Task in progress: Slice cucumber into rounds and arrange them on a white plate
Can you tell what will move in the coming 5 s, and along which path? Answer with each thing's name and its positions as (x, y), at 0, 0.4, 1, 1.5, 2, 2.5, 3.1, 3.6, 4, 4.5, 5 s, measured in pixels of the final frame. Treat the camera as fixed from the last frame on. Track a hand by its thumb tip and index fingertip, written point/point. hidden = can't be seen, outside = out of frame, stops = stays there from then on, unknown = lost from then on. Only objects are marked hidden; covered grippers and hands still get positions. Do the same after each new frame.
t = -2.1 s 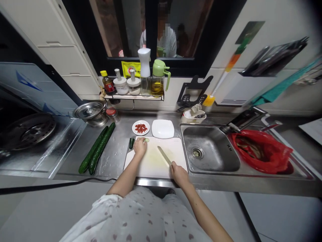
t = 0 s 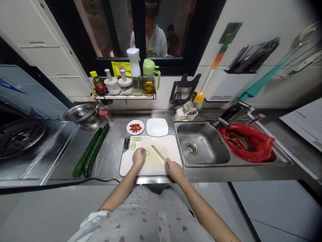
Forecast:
kitchen knife: (160, 155) (160, 155) (160, 163) (159, 162) (159, 161) (158, 160) (158, 160) (158, 161) (157, 160) (157, 158) (160, 161)
right hand: (167, 163)/(167, 163) (167, 163)/(168, 163) (167, 169)/(168, 169) (168, 169)/(167, 169) (169, 169)/(167, 168) (166, 167)/(164, 166) (167, 167)/(164, 166) (168, 169)/(166, 168) (167, 167)/(163, 165) (167, 164)/(163, 163) (172, 169)/(168, 167)

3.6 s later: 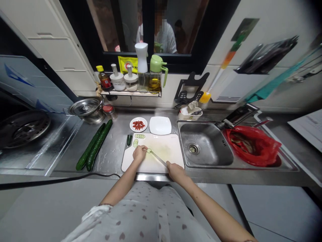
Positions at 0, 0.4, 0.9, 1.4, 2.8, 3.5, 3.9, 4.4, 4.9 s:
kitchen knife: (160, 159) (159, 158) (160, 157) (162, 159) (163, 159) (165, 151) stops
round cucumber slice: (149, 151) (149, 151) (149, 150) (149, 150) (150, 150) (150, 151) (149, 151) (141, 148) (135, 146)
left hand: (145, 149)/(147, 149) (146, 149)/(147, 149) (145, 150)/(147, 149) (145, 150)/(147, 149) (146, 151)/(147, 148) (148, 150)/(147, 149) (147, 150)/(148, 150) (140, 148)/(138, 148) (133, 147)/(133, 146)
right hand: (170, 168)/(168, 167) (169, 165)/(165, 164) (169, 163)/(165, 161) (174, 168)/(169, 166) (171, 167)/(171, 167) (170, 159)/(170, 160) stops

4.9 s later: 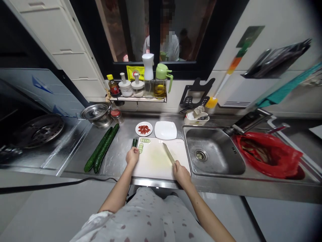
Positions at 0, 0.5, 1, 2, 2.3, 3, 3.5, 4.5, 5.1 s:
kitchen knife: (170, 155) (170, 156) (169, 155) (169, 156) (169, 155) (168, 156) (167, 161) (165, 166) (165, 165)
round cucumber slice: (148, 141) (148, 141) (148, 141) (149, 140) (153, 147) (154, 156) stops
left hand: (138, 151)/(138, 151) (138, 151)/(139, 150) (145, 144)/(145, 142) (147, 141)/(148, 141) (152, 147)/(151, 145) (151, 156)/(152, 154) stops
right hand: (175, 165)/(175, 165) (175, 164)/(175, 165) (174, 165)/(175, 166) (174, 165)/(174, 165) (174, 165)/(174, 165) (174, 165)/(174, 165) (173, 169)/(174, 170) (174, 176)/(172, 175) (174, 176)/(172, 174)

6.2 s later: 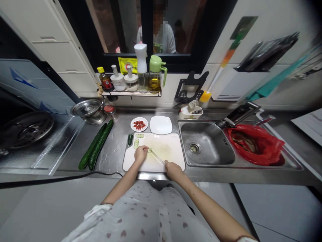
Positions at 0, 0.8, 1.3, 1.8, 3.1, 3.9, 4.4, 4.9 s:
kitchen knife: (159, 159) (159, 158) (159, 158) (159, 156) (166, 155) (166, 149) stops
round cucumber slice: (150, 151) (150, 151) (150, 150) (150, 150) (150, 150) (150, 150) (140, 148) (136, 148)
left hand: (146, 150)/(148, 148) (146, 150)/(148, 148) (147, 149)/(148, 148) (146, 150)/(148, 148) (147, 150)/(148, 148) (148, 149)/(149, 150) (140, 148)/(139, 149) (133, 149)/(133, 148)
right hand: (168, 167)/(166, 166) (168, 166)/(166, 164) (168, 167)/(166, 165) (170, 164)/(166, 162) (171, 163)/(172, 164) (171, 158)/(172, 158) stops

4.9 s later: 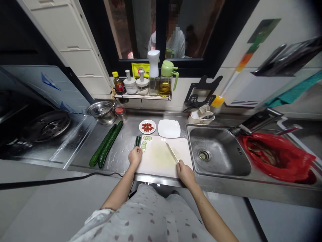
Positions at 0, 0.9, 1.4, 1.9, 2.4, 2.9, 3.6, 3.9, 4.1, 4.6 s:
kitchen knife: (173, 154) (173, 154) (172, 155) (172, 155) (171, 155) (168, 162) stops
round cucumber slice: (149, 138) (149, 138) (150, 138) (158, 150) (157, 153) stops
left hand: (140, 151)/(141, 150) (149, 140)/(149, 137) (148, 139)/(149, 137) (156, 150)/(157, 148) (154, 151)/(156, 151) stops
right hand: (178, 164)/(179, 165) (178, 164)/(179, 165) (178, 164)/(179, 165) (178, 164)/(178, 165) (177, 164)/(178, 164) (175, 169)/(175, 169) (176, 171)/(176, 171) (177, 173)/(175, 172) (177, 173)/(174, 172) (175, 172)/(172, 170)

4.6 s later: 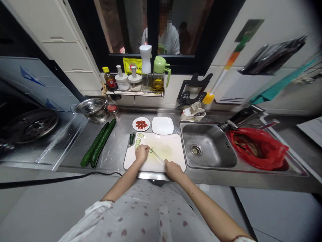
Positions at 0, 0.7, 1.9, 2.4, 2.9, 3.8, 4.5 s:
kitchen knife: (160, 159) (161, 159) (160, 157) (160, 156) (161, 157) (169, 150) (168, 149)
right hand: (169, 167)/(166, 165) (170, 169)/(168, 167) (169, 166)/(165, 163) (171, 162)/(167, 161) (172, 163)/(168, 161) (173, 158)/(174, 159) (172, 157)/(173, 157)

